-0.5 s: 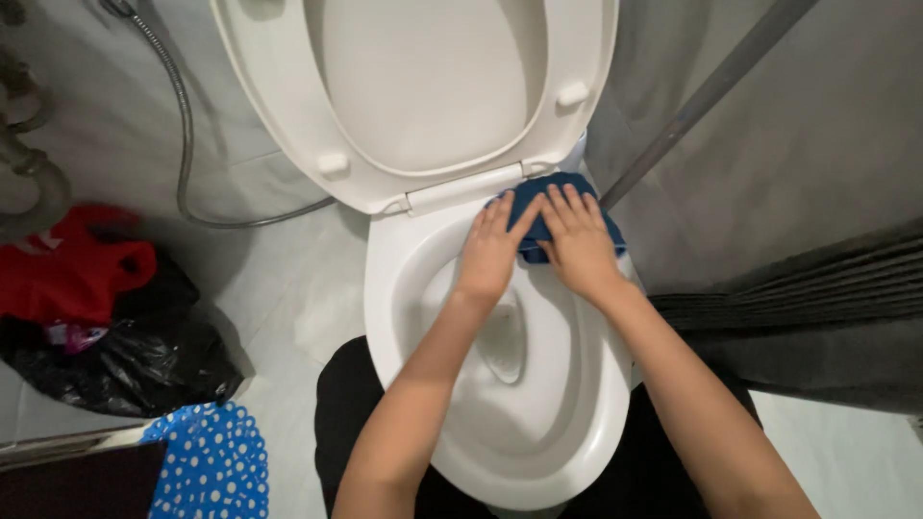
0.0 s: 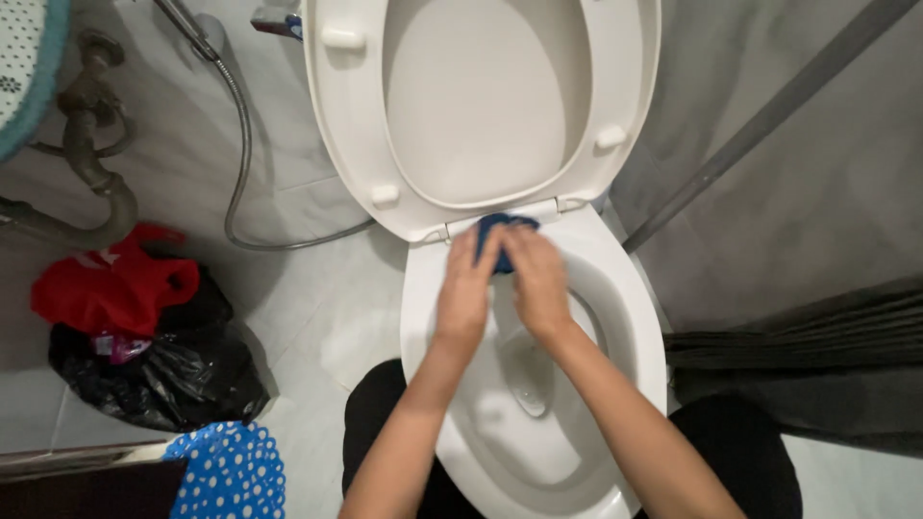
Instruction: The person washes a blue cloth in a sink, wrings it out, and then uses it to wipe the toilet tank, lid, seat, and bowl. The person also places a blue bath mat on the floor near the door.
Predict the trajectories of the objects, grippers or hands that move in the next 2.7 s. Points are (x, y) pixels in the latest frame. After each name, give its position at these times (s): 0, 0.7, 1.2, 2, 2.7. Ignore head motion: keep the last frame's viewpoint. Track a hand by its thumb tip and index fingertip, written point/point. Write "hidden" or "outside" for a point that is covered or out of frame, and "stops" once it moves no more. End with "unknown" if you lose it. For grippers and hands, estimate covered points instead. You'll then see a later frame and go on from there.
dark blue cloth: (505, 238) (525, 228) (566, 49) (769, 301) (755, 370)
white toilet seat: (486, 104) (486, 104) outside (543, 268) (523, 346)
left hand: (484, 274)/(500, 228) (501, 268)/(515, 220) (315, 26)/outside (320, 305)/(345, 269) (400, 402)/(389, 354)
right hand: (523, 270)/(503, 232) (539, 246)/(519, 218) (600, 19)/outside (792, 247)/(744, 190) (798, 339)/(744, 317)

